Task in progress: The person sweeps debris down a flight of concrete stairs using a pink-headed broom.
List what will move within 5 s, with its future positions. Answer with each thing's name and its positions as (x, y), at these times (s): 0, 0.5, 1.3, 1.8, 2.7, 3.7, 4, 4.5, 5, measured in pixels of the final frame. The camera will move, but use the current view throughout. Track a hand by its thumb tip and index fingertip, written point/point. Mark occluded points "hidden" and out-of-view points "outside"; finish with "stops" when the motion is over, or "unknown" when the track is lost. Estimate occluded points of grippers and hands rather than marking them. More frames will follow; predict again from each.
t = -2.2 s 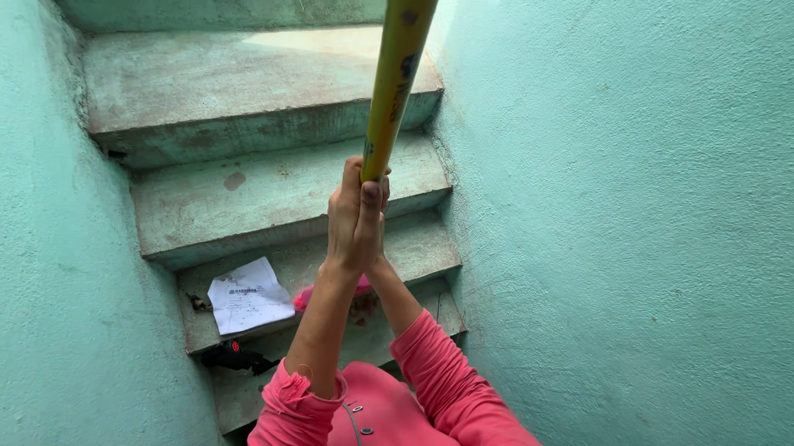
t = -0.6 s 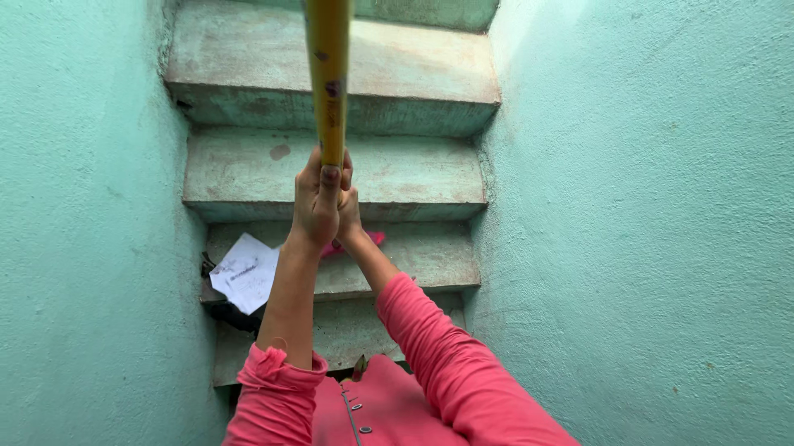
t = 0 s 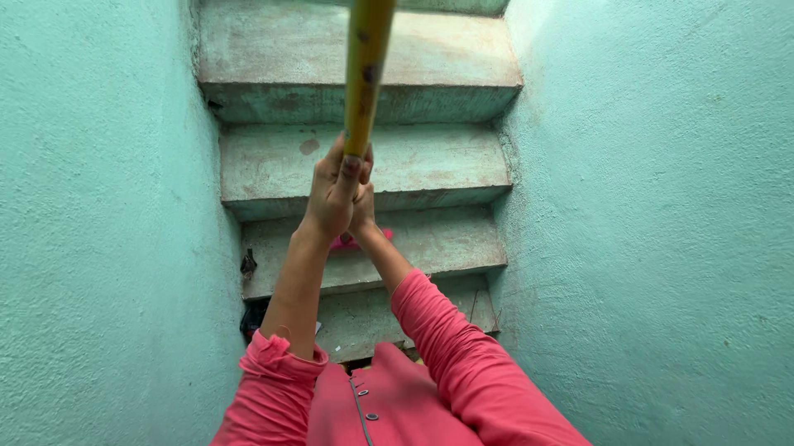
broom with yellow handle and pink head: (355, 146) (303, 143) (234, 121) (243, 138) (245, 90) (252, 106) (244, 118) (243, 94) (238, 93)
white printed sheet of paper: (316, 327) (276, 322) stops
left hand: (353, 151)/(370, 151) (281, 156)/(310, 150) (200, 132)/(243, 140) (211, 146)/(248, 151) (201, 108)/(244, 117) (224, 118)/(253, 135) (217, 134)/(247, 140) (212, 108)/(246, 125) (216, 109)/(247, 128)
right hand: (333, 181)/(340, 187) (290, 166)/(297, 168) (244, 191)/(262, 199) (246, 180)/(257, 183) (243, 168)/(256, 175) (249, 175)/(260, 178) (244, 166)/(259, 173) (247, 173)/(258, 172) (242, 173)/(253, 174)

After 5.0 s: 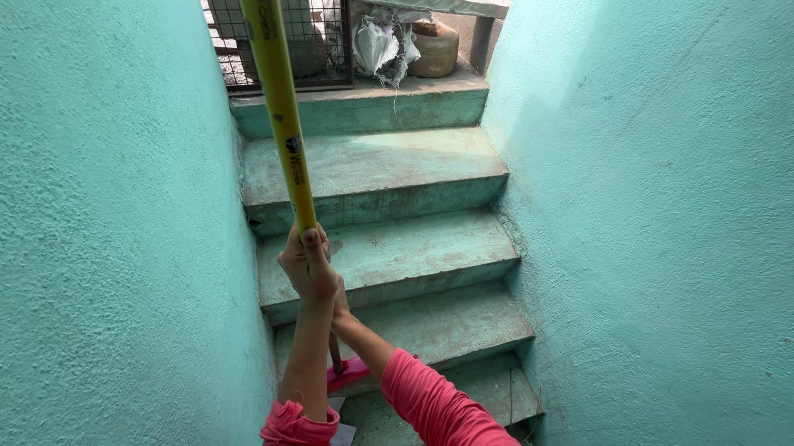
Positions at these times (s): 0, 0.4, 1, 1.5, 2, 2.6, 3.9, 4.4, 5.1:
broom with yellow handle and pink head: (305, 219) (315, 233) (333, 231) (323, 232) (318, 233) (299, 247) (466, 213) (544, 203) (588, 188)
left hand: (309, 233)/(323, 244) (318, 243)/(330, 251) (333, 241)/(343, 251) (318, 241)/(331, 248) (314, 250)/(332, 251) (295, 261)/(314, 254) (485, 215)/(479, 225) (583, 201)/(565, 208) (628, 181)/(608, 191)
right hand: (300, 284)/(309, 284) (305, 280)/(312, 279) (314, 276)/(315, 273) (309, 268)/(316, 268) (308, 266)/(310, 271) (295, 279)/(306, 281) (421, 244)/(421, 246) (478, 236)/(478, 244) (536, 215)/(530, 224)

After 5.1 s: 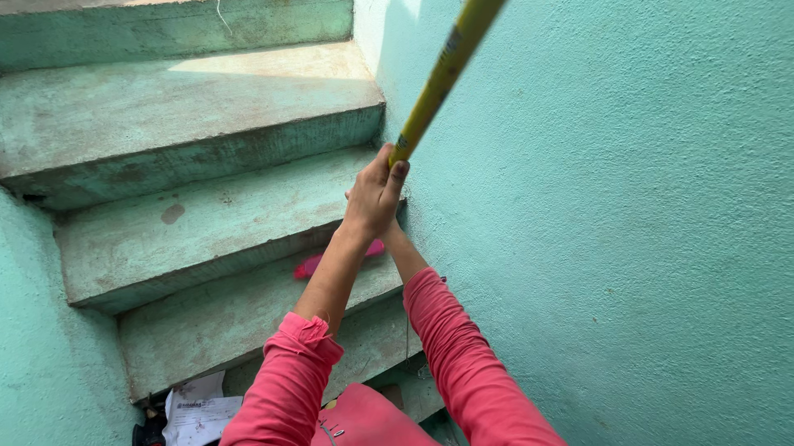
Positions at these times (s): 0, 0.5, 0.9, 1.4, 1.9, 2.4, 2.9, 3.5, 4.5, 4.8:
broom with yellow handle and pink head: (399, 154) (448, 150) (451, 114) (461, 103) (462, 119) (466, 120) (491, 113) (502, 125) (423, 102) (404, 89)
left hand: (404, 159)/(401, 164) (457, 147)/(446, 151) (461, 116)/(453, 133) (475, 103)/(464, 118) (476, 113)/(464, 123) (480, 118)/(468, 127) (507, 99)/(495, 95) (515, 112)/(502, 115) (432, 96)/(441, 101) (390, 103)/(409, 84)
right hand: (363, 181)/(359, 191) (379, 175)/(386, 180) (411, 163)/(406, 160) (416, 163)/(411, 166) (429, 161)/(421, 163) (431, 163)/(428, 164) (407, 154)/(410, 158) (421, 160)/(420, 164) (392, 183)/(399, 198) (385, 164)/(396, 178)

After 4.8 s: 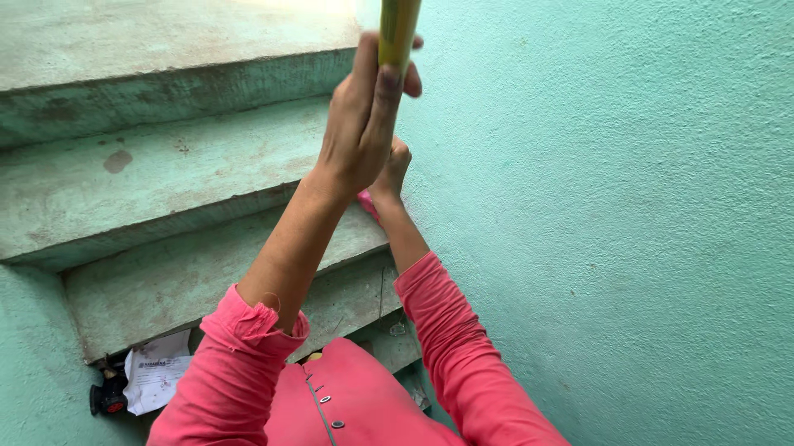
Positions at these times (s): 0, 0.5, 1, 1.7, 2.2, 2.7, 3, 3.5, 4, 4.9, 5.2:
broom with yellow handle and pink head: (395, 56) (92, 100) outside outside outside (86, 285) (62, 261) (104, 250) (137, 263) (42, 344) (68, 309)
white printed sheet of paper: (155, 374) (155, 374) (155, 374) (155, 374) (167, 382) (196, 395) (219, 405) outside outside outside outside
black rag with red patch: (109, 395) (109, 395) (109, 395) (109, 395) (109, 395) hidden hidden hidden hidden (226, 370) (210, 388)
left hand: (386, 74)/(407, 52) outside/(50, 122) outside outside outside (52, 306)/(69, 352) (10, 288)/outside (69, 283)/(69, 304) (105, 277)/(113, 310) outside/(19, 393) (7, 331)/(31, 366)
right hand: (362, 139)/(372, 156) (148, 206)/(165, 218) outside outside (31, 414)/(11, 375) (135, 365)/(144, 343) (92, 379)/(108, 369) (170, 356)/(171, 337) (146, 366)/(163, 349) (174, 371)/(206, 351) (107, 406)/(132, 381)

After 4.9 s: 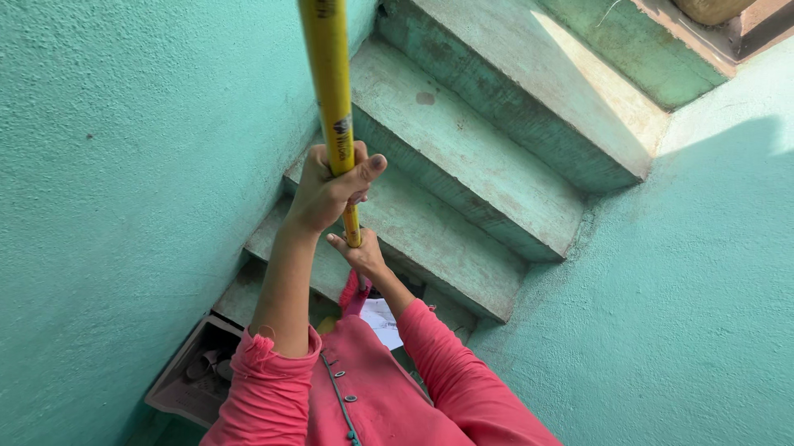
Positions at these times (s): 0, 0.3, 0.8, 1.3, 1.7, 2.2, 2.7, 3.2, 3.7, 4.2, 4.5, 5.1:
broom with yellow handle and pink head: (341, 161) (380, 164) (325, 151) (374, 150) (378, 148) (348, 128) (377, 145) (390, 163) (344, 143) (376, 173) (317, 141) (356, 150)
black rag with red patch: (403, 289) (432, 300) stops
left hand: (385, 162)/(356, 186) (422, 169)/(392, 188) (375, 145)/(349, 173) (408, 157)/(374, 174) (412, 148)/(378, 169) (395, 124)/(372, 153) (412, 149)/(379, 168) (423, 160)/(403, 168) (394, 136)/(373, 165) (412, 171)/(386, 183) (369, 130)/(350, 160) (397, 144)/(375, 166)
right hand: (329, 238)/(351, 249) (299, 216)/(315, 218) (316, 236)/(338, 244) (301, 211)/(312, 210) (302, 202)/(311, 204) (323, 208)/(330, 212) (310, 208)/(320, 208) (303, 219)/(301, 201) (339, 231)/(357, 243) (299, 215)/(305, 203) (315, 226)/(332, 235) (327, 222)/(337, 221)

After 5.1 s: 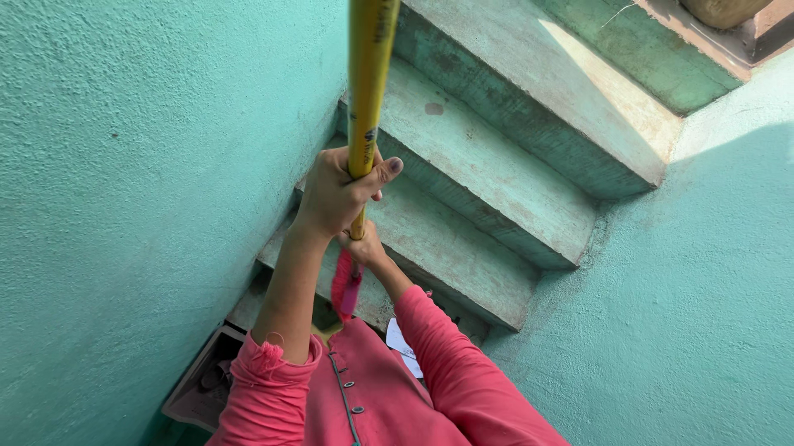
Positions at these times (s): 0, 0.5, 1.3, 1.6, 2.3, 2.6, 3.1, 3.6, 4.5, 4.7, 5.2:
broom with yellow handle and pink head: (360, 164) (399, 181) (491, 228) (514, 284) (568, 416) (572, 401) outside outside (606, 428) (636, 430) outside
white printed sheet of paper: (402, 346) (402, 346) (402, 346) (418, 353) outside outside outside outside outside outside outside
black rag with red patch: (441, 315) (441, 315) (441, 315) (437, 324) (531, 433) outside outside outside outside outside outside
left hand: (401, 159)/(379, 181) (428, 179)/(404, 188) (527, 231)/(512, 229) (548, 304)/(525, 297) outside outside/(604, 437) outside outside outside outside outside
right hand: (333, 234)/(342, 233) (295, 224)/(303, 221) (351, 243)/(360, 257) (402, 278)/(409, 272) (450, 317)/(469, 316) (462, 346)/(474, 341) (466, 339)/(469, 341) (478, 341)/(486, 341) (480, 341)/(485, 340) (483, 350)/(487, 348) (517, 377)/(520, 374)

